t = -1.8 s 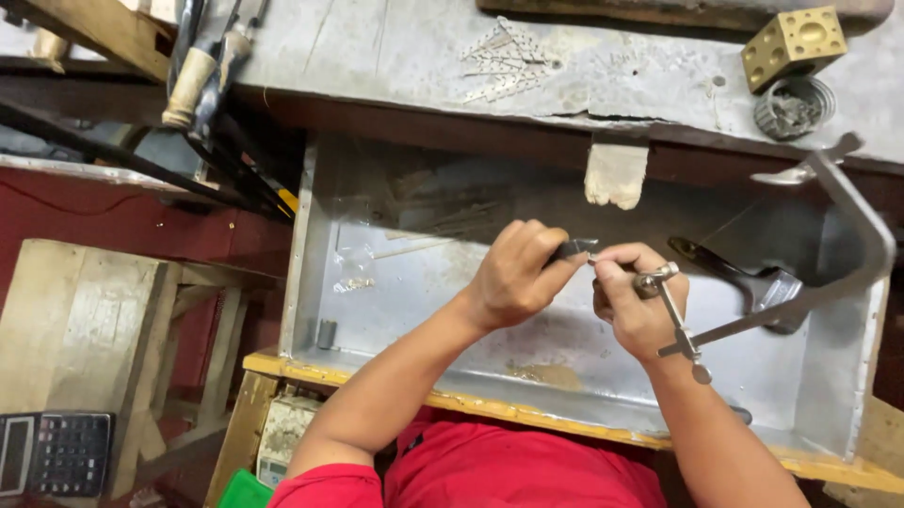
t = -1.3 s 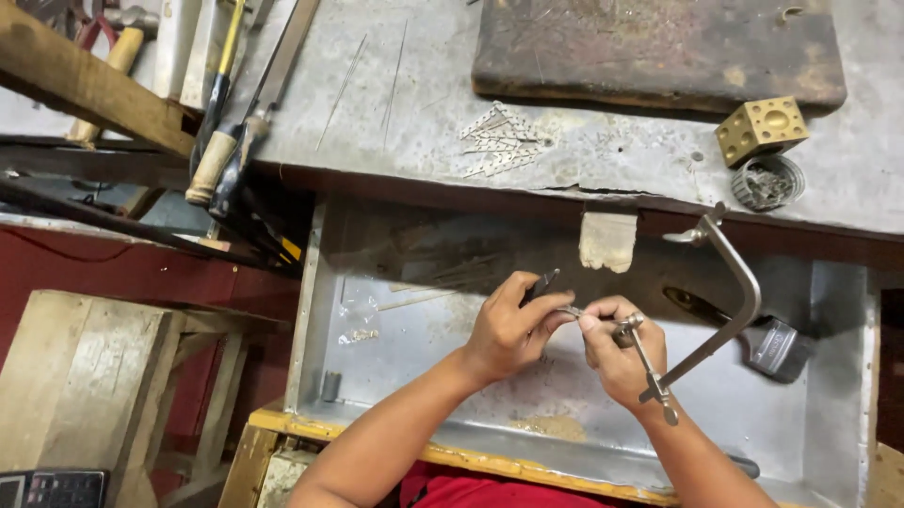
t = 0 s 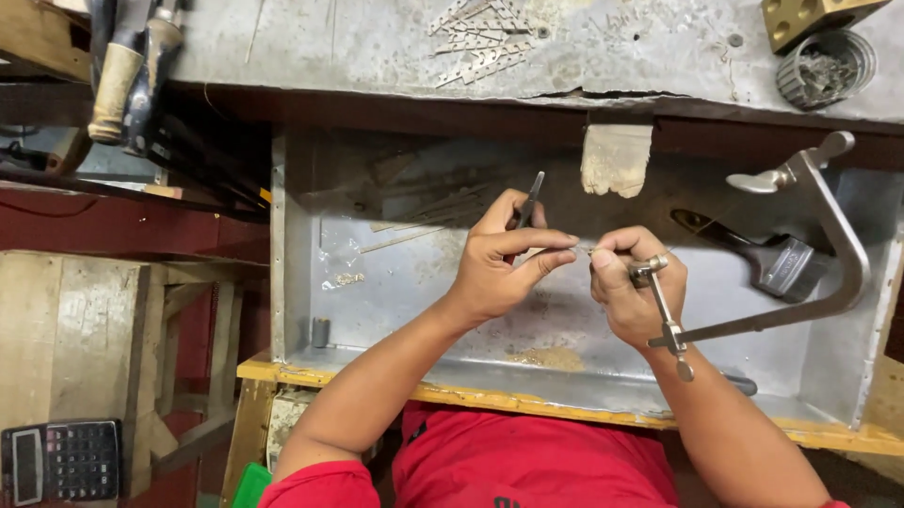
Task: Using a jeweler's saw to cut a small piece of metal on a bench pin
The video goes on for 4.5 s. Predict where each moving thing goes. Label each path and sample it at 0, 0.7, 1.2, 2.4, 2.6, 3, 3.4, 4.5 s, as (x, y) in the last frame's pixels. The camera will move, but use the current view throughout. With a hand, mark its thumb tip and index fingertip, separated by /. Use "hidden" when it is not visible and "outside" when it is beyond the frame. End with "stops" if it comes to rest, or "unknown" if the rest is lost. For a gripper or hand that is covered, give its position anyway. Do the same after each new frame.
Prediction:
jeweler's saw: (784, 315) (790, 316) (779, 300) (780, 339) (777, 333) (773, 343) (774, 331) (712, 314)
red-handled pliers: (525, 209) (526, 218) (526, 212) (528, 241) (543, 291) (541, 302) (541, 296) (561, 231)
small metal piece: (583, 250) (581, 251) (578, 261) (598, 263) (603, 255) (591, 254) (589, 240) (578, 181)
left hand: (574, 251)/(573, 235) (570, 253)/(571, 249) (576, 268)/(570, 248) (542, 256)/(527, 184) (546, 302)/(573, 247) (543, 306)/(586, 251) (551, 296)/(580, 235) (553, 254)/(567, 179)
right hand: (601, 249)/(594, 253) (600, 246)/(589, 243) (590, 251)/(581, 259) (615, 253)/(601, 246) (621, 245)/(605, 239) (607, 246)/(592, 245) (607, 240)/(584, 237) (612, 214)/(579, 217)

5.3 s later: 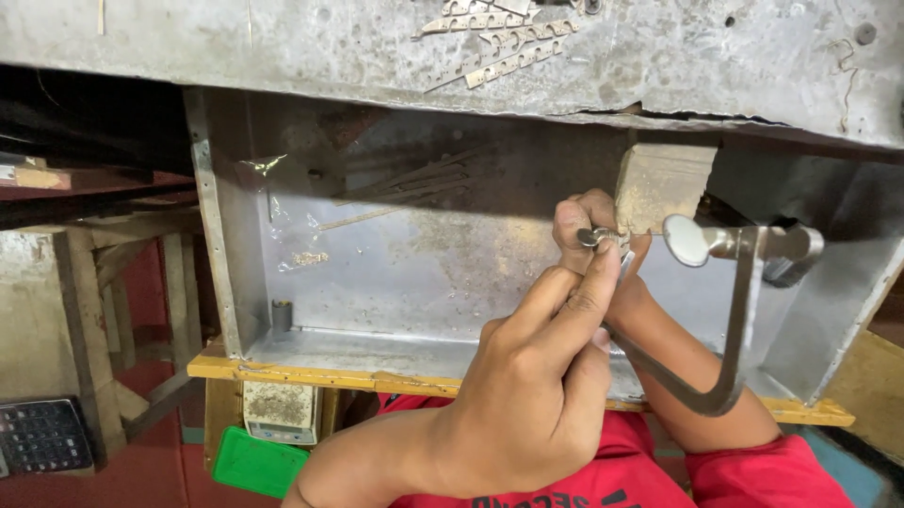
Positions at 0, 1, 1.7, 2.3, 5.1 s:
jeweler's saw: (737, 332) (739, 335) (739, 346) (732, 349) (718, 349)
right hand: (665, 223)/(613, 228) (648, 236)/(617, 234) (650, 237)/(613, 232) (644, 240)/(618, 236) (590, 226)/(614, 231)

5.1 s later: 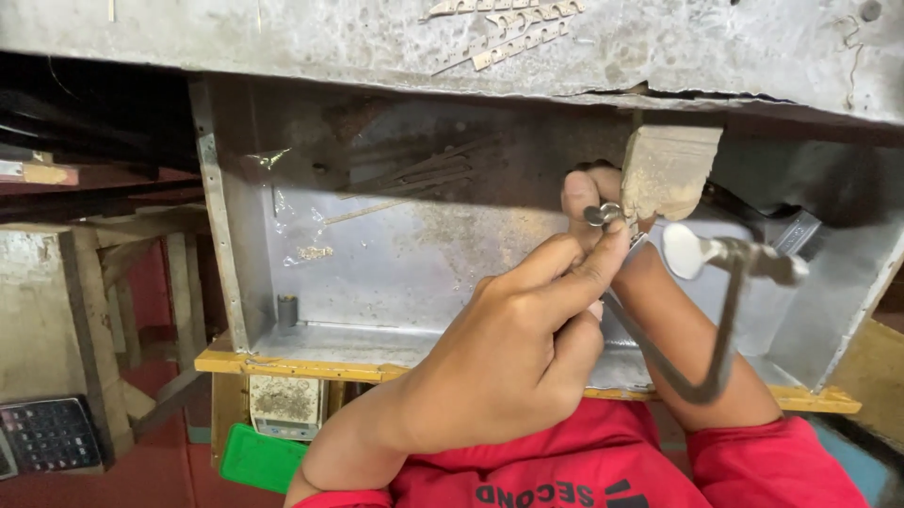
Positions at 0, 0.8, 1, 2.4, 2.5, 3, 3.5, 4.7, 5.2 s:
jeweler's saw: (725, 332) (730, 314) (733, 323) (732, 335) (716, 322) (668, 293) (696, 313) (734, 348) (686, 308)
red-handled pliers: (631, 250) (636, 251) (635, 249) (624, 251) (622, 252) (546, 299) (544, 300) stops
left hand: (584, 309)/(628, 233) (580, 305)/(636, 227) (579, 298)/(633, 229) (565, 299)/(629, 231) (563, 295)/(632, 232) (548, 298)/(624, 233) stops
right hand: (595, 213)/(619, 218) (600, 229)/(627, 212) (625, 226)/(632, 215) (571, 197)/(606, 212) (569, 208)/(606, 208) (556, 210)/(589, 224) (566, 196)/(599, 211) (579, 215)/(592, 223) (565, 195)/(596, 217)

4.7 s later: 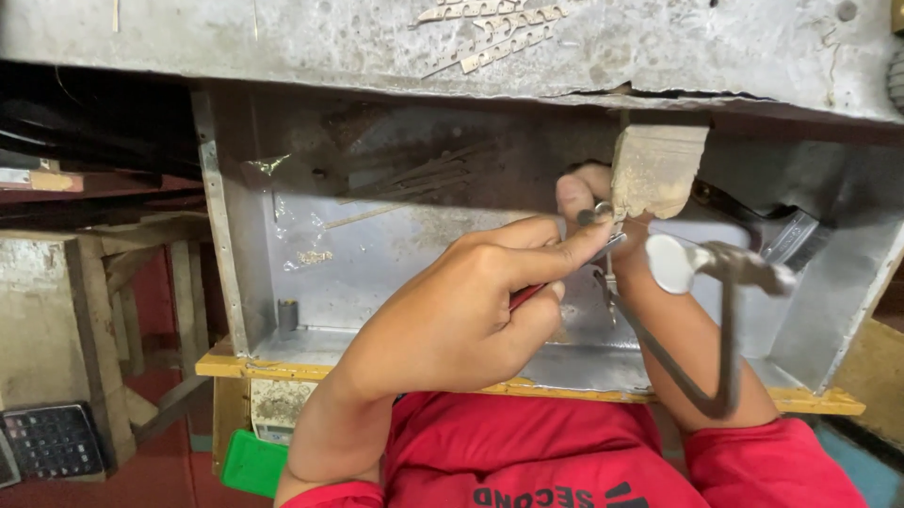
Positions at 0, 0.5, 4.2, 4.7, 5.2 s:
jeweler's saw: (729, 346) (681, 308) (709, 294) (817, 375) (692, 295)
red-handled pliers: (534, 294) (530, 294) (595, 246) stops
left hand: (537, 292)/(618, 231) (535, 291)/(614, 233) (554, 303)/(601, 224) stops
right hand: (574, 216)/(588, 224) (560, 197)/(591, 219) (578, 184)/(598, 224) (632, 230)/(623, 218) (562, 206)/(583, 225)

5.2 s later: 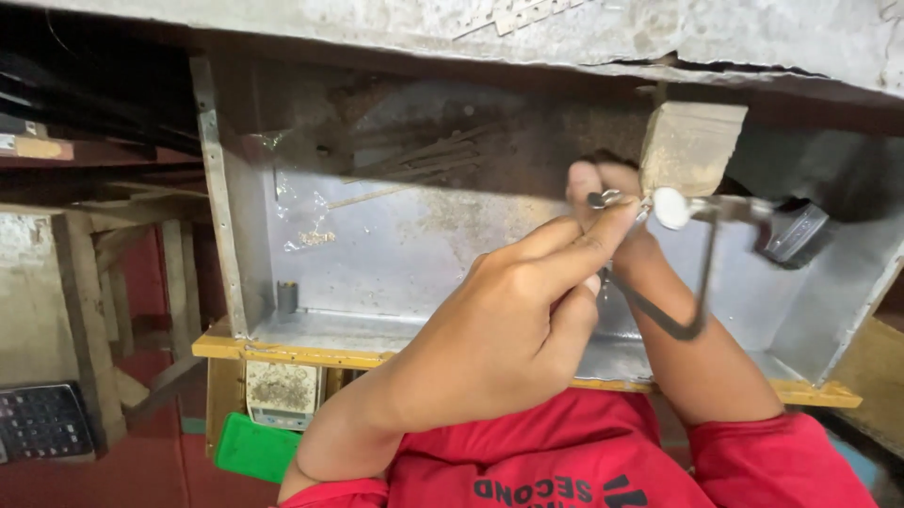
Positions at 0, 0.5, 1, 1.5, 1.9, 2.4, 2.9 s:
jeweler's saw: (703, 282) (679, 283) (721, 327) (662, 270) (672, 271) (753, 299) (763, 304)
red-handled pliers: (633, 226) (559, 301) (560, 297) (557, 296) (553, 286) (584, 277) (584, 280)
left hand: (580, 287)/(639, 203) (582, 282)/(637, 207) (585, 282)/(643, 203) (577, 283)/(643, 206) (569, 277)/(637, 215) (590, 284)/(621, 210) (574, 290)/(612, 213)
right hand: (573, 188)/(595, 208) (571, 170)/(606, 203) (582, 173)/(590, 193) (569, 171)/(590, 204) (571, 178)/(609, 213) (599, 162)/(619, 203) (577, 162)/(601, 216)

